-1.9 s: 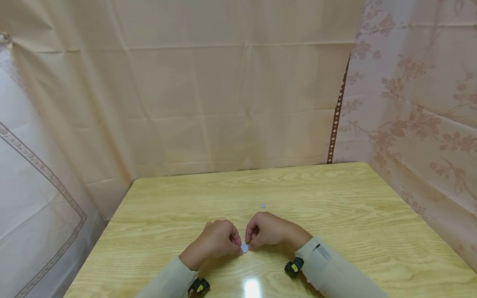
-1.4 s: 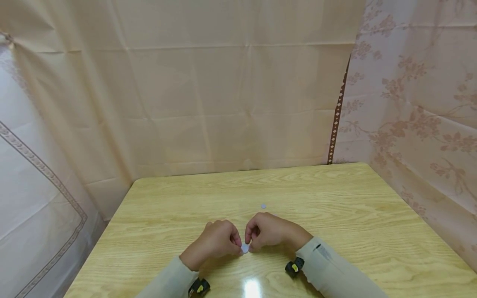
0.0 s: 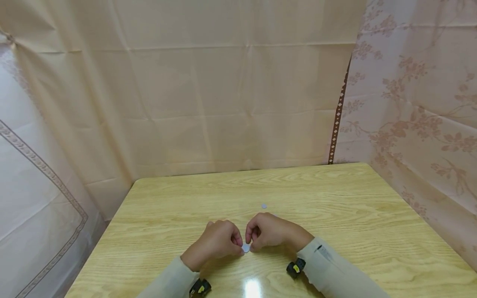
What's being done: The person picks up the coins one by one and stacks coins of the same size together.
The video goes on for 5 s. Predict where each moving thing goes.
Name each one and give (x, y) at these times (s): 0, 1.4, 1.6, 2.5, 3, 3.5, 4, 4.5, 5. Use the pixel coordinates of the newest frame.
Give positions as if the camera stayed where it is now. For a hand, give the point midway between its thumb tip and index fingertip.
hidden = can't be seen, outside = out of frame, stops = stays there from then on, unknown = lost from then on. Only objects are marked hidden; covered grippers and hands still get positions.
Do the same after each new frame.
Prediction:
right hand: (251, 246) (258, 234) (262, 229) (272, 221) (276, 219) stops

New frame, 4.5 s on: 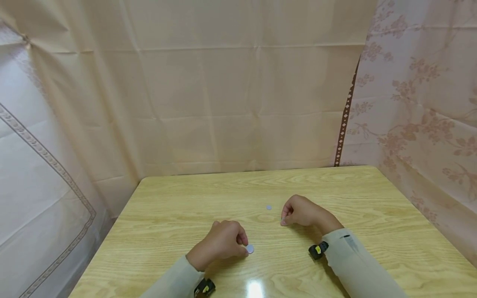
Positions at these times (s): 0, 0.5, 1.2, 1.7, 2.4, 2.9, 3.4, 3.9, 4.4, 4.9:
small silver coin: (283, 220) (282, 219) (281, 217) (279, 216) (278, 219) (276, 223) (273, 228) (271, 236) (269, 240) (268, 243)
right hand: (284, 222) (282, 220) (280, 217) (279, 217) (277, 219) (275, 224) (273, 228) (272, 236) (271, 240) (269, 242)

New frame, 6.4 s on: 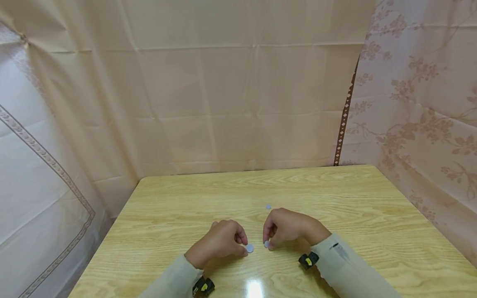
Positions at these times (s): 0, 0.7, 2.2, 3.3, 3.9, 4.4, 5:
left hand: (247, 251) (247, 251) (247, 250) (254, 231) (262, 217) (268, 207) (267, 208)

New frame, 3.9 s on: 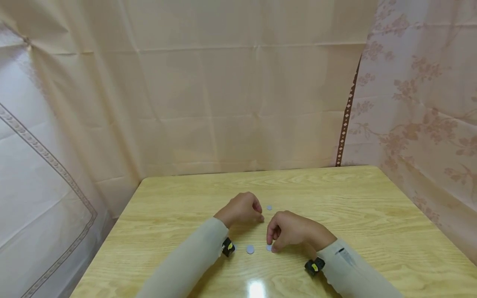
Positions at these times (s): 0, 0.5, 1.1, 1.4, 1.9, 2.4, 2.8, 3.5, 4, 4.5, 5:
small silver coin: (269, 208) (269, 208) (270, 208) (269, 208) (269, 207) (266, 207) (262, 207) (257, 208) (257, 210) (258, 215) (256, 219)
left hand: (263, 218) (269, 208) (268, 209) (267, 210) (267, 208) (264, 210) (259, 210) (254, 210) (256, 212) (256, 216) (254, 221)

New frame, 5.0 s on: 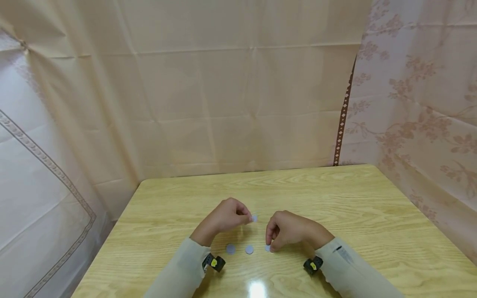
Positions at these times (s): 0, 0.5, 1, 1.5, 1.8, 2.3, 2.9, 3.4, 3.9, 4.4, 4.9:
small silver coin: (254, 218) (259, 225) (263, 233) (267, 238) (268, 240) (266, 245) stops
left hand: (252, 220) (257, 226) (261, 234) (264, 238) (264, 240) (263, 245) stops

